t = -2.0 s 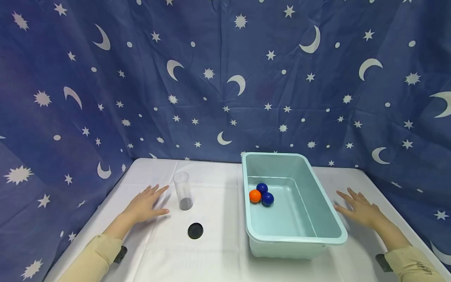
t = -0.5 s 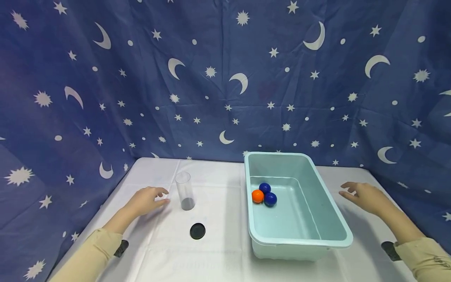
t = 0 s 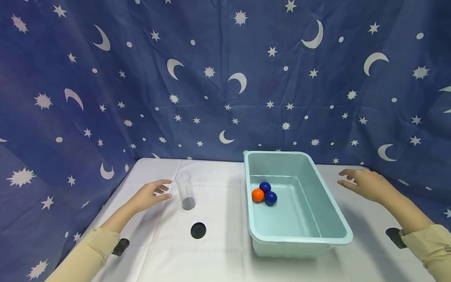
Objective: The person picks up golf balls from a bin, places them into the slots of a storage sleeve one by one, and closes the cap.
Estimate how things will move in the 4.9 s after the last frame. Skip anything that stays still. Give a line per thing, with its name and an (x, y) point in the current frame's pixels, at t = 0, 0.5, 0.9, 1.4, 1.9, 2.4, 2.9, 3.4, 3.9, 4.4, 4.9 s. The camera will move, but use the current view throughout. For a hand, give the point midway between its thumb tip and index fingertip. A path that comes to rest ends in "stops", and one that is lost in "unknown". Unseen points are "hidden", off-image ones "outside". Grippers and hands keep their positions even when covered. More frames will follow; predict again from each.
clear plastic storage sleeve: (186, 190) (186, 190) (186, 190) (186, 190) (187, 191) (187, 191) (187, 191) (192, 191) (198, 189) (206, 187) (213, 187)
blue golf ball: (271, 198) (271, 198) (271, 198) (271, 198) (271, 198) (271, 198) (271, 199) (272, 197) (275, 196) (274, 190) (266, 173)
left hand: (172, 189) (174, 183) (179, 187) (183, 187) (187, 186) (188, 186) (188, 186) (193, 186) (200, 184) (212, 183) (218, 184)
right hand: (338, 181) (320, 171) (297, 168) (276, 178) (270, 185) (267, 193) (268, 198) (269, 196) (271, 196) (271, 188) (265, 173)

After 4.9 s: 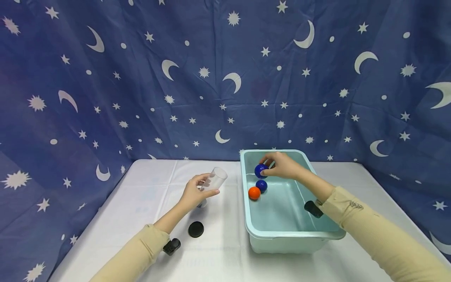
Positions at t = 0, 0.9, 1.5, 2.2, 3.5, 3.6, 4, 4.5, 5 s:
clear plastic storage sleeve: (210, 186) (223, 187) (222, 189) (219, 189) stops
blue golf ball: (261, 171) (240, 172) (214, 202) (211, 203) stops
left hand: (215, 183) (228, 185) (227, 183) (223, 184) stops
right hand: (261, 171) (240, 171) (245, 168) (253, 175) (250, 187) (250, 188) (253, 191) (255, 196) (255, 195)

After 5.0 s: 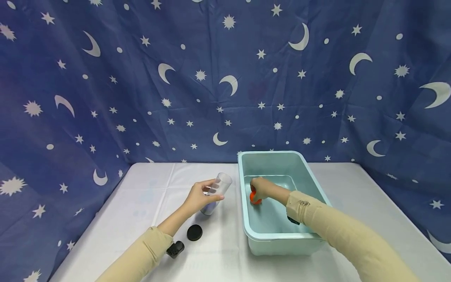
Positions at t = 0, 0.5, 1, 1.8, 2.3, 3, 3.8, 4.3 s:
clear plastic storage sleeve: (216, 193) (216, 192) (218, 191) (222, 189) (224, 188) (228, 187) (224, 190) (222, 189)
orange golf ball: (254, 198) (257, 192) (259, 186) (252, 173) (246, 169) (239, 171) (223, 189) (222, 189)
blue golf ball: (209, 208) (209, 206) (210, 205) (214, 202) (215, 201) (219, 201) (216, 203) (214, 204)
left hand: (221, 188) (221, 187) (223, 187) (226, 184) (228, 183) (231, 183) (230, 185) (228, 185)
right hand: (253, 196) (255, 192) (257, 184) (252, 172) (246, 168) (240, 168) (254, 169) (253, 173)

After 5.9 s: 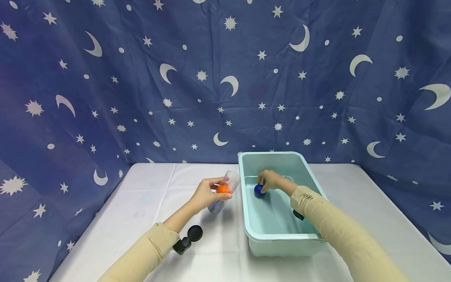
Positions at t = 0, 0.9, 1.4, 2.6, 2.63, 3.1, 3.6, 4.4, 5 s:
clear plastic storage sleeve: (224, 192) (224, 191) (222, 191) (218, 186) (219, 186) (222, 185) (224, 186) (217, 189) (203, 191)
orange golf ball: (223, 191) (223, 191) (221, 190) (218, 186) (218, 186) (222, 185) (223, 186) (215, 189) (202, 191)
blue golf ball: (216, 205) (215, 205) (214, 204) (211, 199) (211, 199) (215, 199) (216, 199) (209, 203) (197, 204)
blue golf ball: (259, 190) (258, 189) (257, 183) (251, 162) (251, 162) (242, 163) (231, 175) (223, 179) (208, 180)
left hand: (230, 188) (229, 187) (228, 186) (224, 181) (224, 181) (228, 180) (230, 181) (223, 185) (208, 184)
right hand: (259, 188) (255, 189) (255, 183) (249, 161) (248, 161) (240, 162) (236, 163) (236, 175) (229, 192)

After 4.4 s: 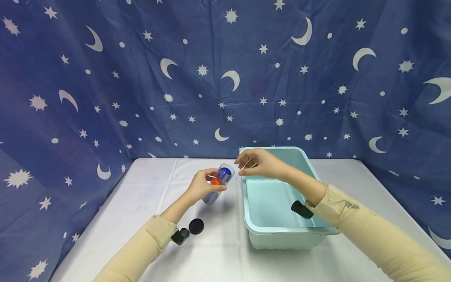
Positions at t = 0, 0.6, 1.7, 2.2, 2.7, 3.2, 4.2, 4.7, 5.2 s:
clear plastic storage sleeve: (218, 184) (204, 185) (182, 192) (178, 196) stops
orange golf ball: (216, 184) (203, 186) (181, 192) (177, 195) (175, 197) stops
blue golf ball: (210, 197) (199, 199) (180, 205) (178, 208) stops
blue golf ball: (224, 174) (209, 175) (184, 181) (178, 186) (174, 188) stops
left hand: (224, 180) (209, 179) (184, 184) (180, 189) (177, 192) (176, 193) (176, 194) stops
right hand: (237, 170) (229, 186) (188, 224) (191, 224) (194, 221) (193, 220) (194, 229) (193, 228) (192, 221)

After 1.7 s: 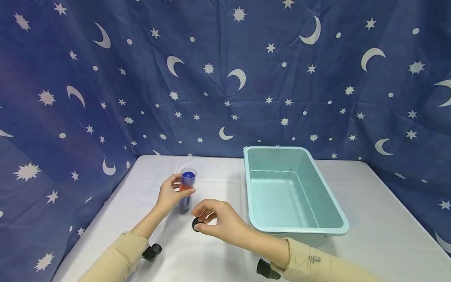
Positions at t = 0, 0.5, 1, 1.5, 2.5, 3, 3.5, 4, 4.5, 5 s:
clear plastic storage sleeve: (186, 190) (182, 194) (180, 195) stops
black round cap: (199, 224) (199, 224) (199, 224) (199, 224) (200, 226) (200, 225) (199, 219) (197, 216) (196, 213) (194, 183)
orange golf ball: (185, 190) (181, 193) (180, 195) (179, 197) stops
blue golf ball: (188, 179) (182, 184) (178, 186) stops
left hand: (189, 182) (184, 187) (181, 190) (181, 190) (180, 192) (181, 192) (180, 194) stops
right hand: (193, 222) (196, 222) (198, 219) (197, 218) (198, 227) (197, 226) (196, 219) (193, 217) (192, 214) (191, 184)

